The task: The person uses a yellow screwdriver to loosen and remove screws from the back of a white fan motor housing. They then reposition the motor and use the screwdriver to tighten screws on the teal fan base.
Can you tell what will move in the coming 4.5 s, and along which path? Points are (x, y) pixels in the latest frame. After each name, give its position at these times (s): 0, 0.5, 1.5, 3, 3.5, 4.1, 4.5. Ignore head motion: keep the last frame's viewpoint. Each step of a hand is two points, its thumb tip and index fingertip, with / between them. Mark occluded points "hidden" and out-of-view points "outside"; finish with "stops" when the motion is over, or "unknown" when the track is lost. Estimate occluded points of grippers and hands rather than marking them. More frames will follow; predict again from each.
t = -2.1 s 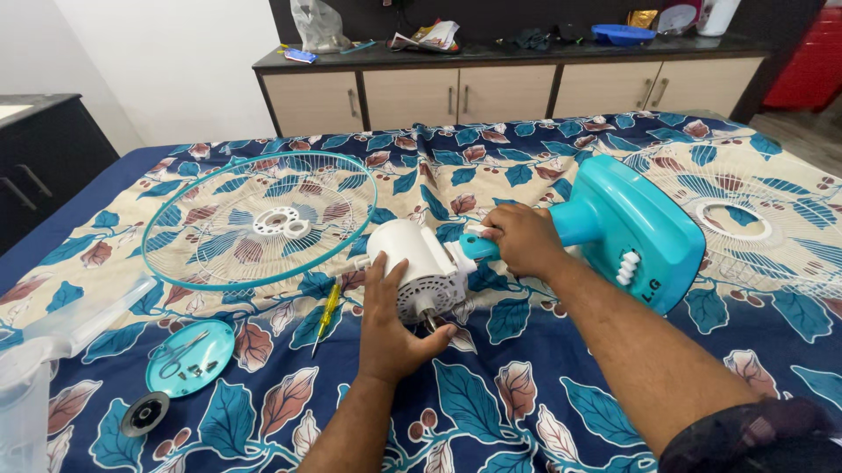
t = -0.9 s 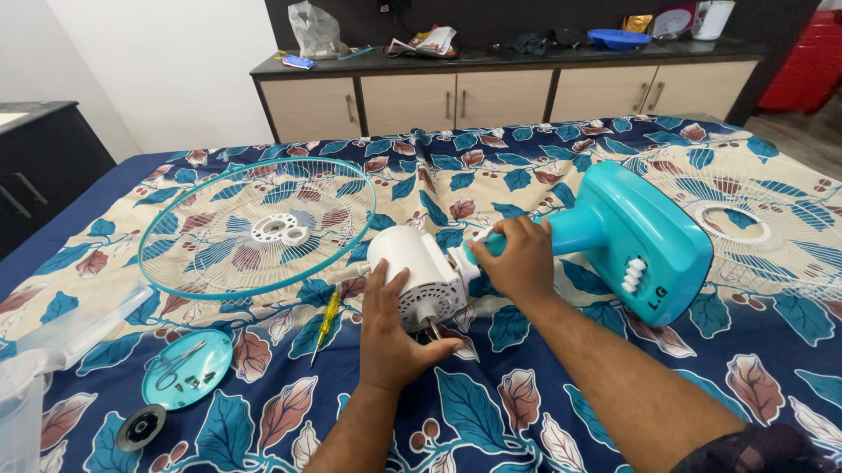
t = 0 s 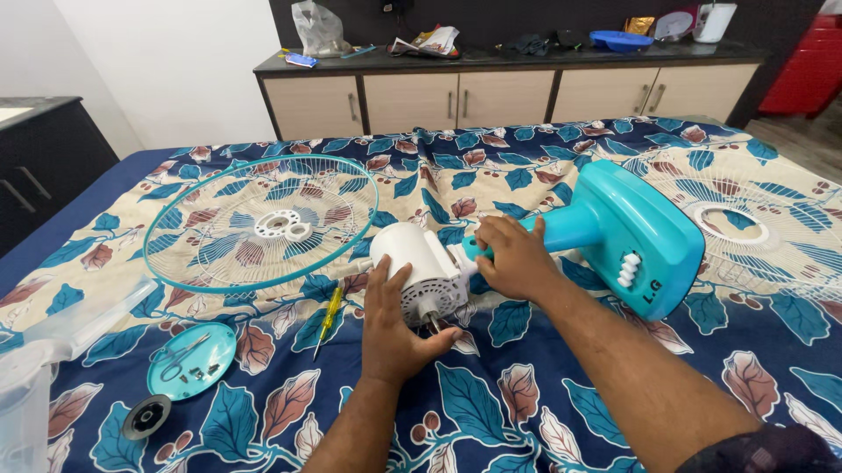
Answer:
right hand: (481, 257)/(484, 246) (493, 245)/(470, 230) (490, 233)/(478, 220) (474, 239)/(472, 232) (479, 233)/(473, 229) (489, 235)/(471, 232) (471, 243)/(473, 226)

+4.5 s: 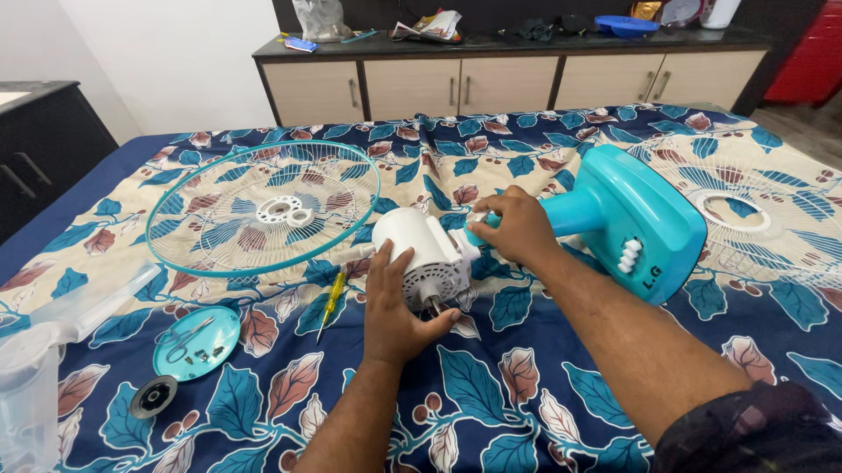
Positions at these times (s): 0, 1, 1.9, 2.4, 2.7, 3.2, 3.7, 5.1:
yellow screwdriver: (334, 294) (334, 294) (334, 294) (334, 294) (334, 294) (334, 294) (330, 259) (522, 261)
small white plastic piece: hidden hidden hidden (437, 291) (321, 266) (303, 298) hidden (290, 308)
left hand: (456, 314)/(409, 252) (456, 313)/(409, 252) (428, 292)/(399, 259) (428, 296)/(431, 276) (324, 269)/(315, 260) (313, 305)/(298, 293) (322, 279)/(315, 273) (424, 282)/(392, 242)
right hand: (474, 226)/(476, 209) (479, 224)/(472, 205) (474, 265)/(475, 257) (450, 297)/(451, 281) (478, 277)/(480, 277) (471, 287)/(482, 288) (472, 285)/(480, 290) (514, 257)/(511, 253)

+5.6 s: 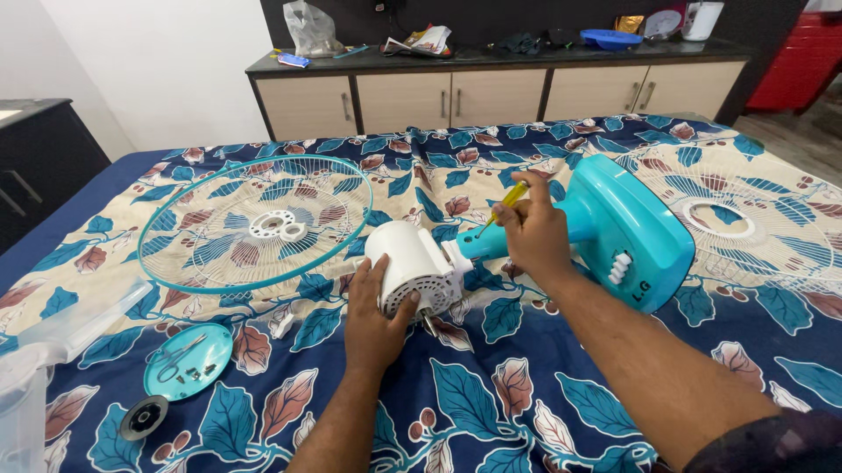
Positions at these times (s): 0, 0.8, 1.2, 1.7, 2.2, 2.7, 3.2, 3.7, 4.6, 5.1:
yellow screwdriver: (508, 201) (480, 200) (484, 200) (473, 205) (471, 201) (472, 204) (467, 200) (470, 201) (474, 205) (492, 209)
right hand: (495, 204)/(516, 176) (469, 210)/(483, 168) (465, 204)/(487, 180) (465, 198)/(474, 178) (459, 202)/(470, 179) (462, 199)/(465, 188) (454, 212)/(460, 208) (473, 165)/(467, 185) (477, 188)/(470, 187) (511, 185)/(502, 186)

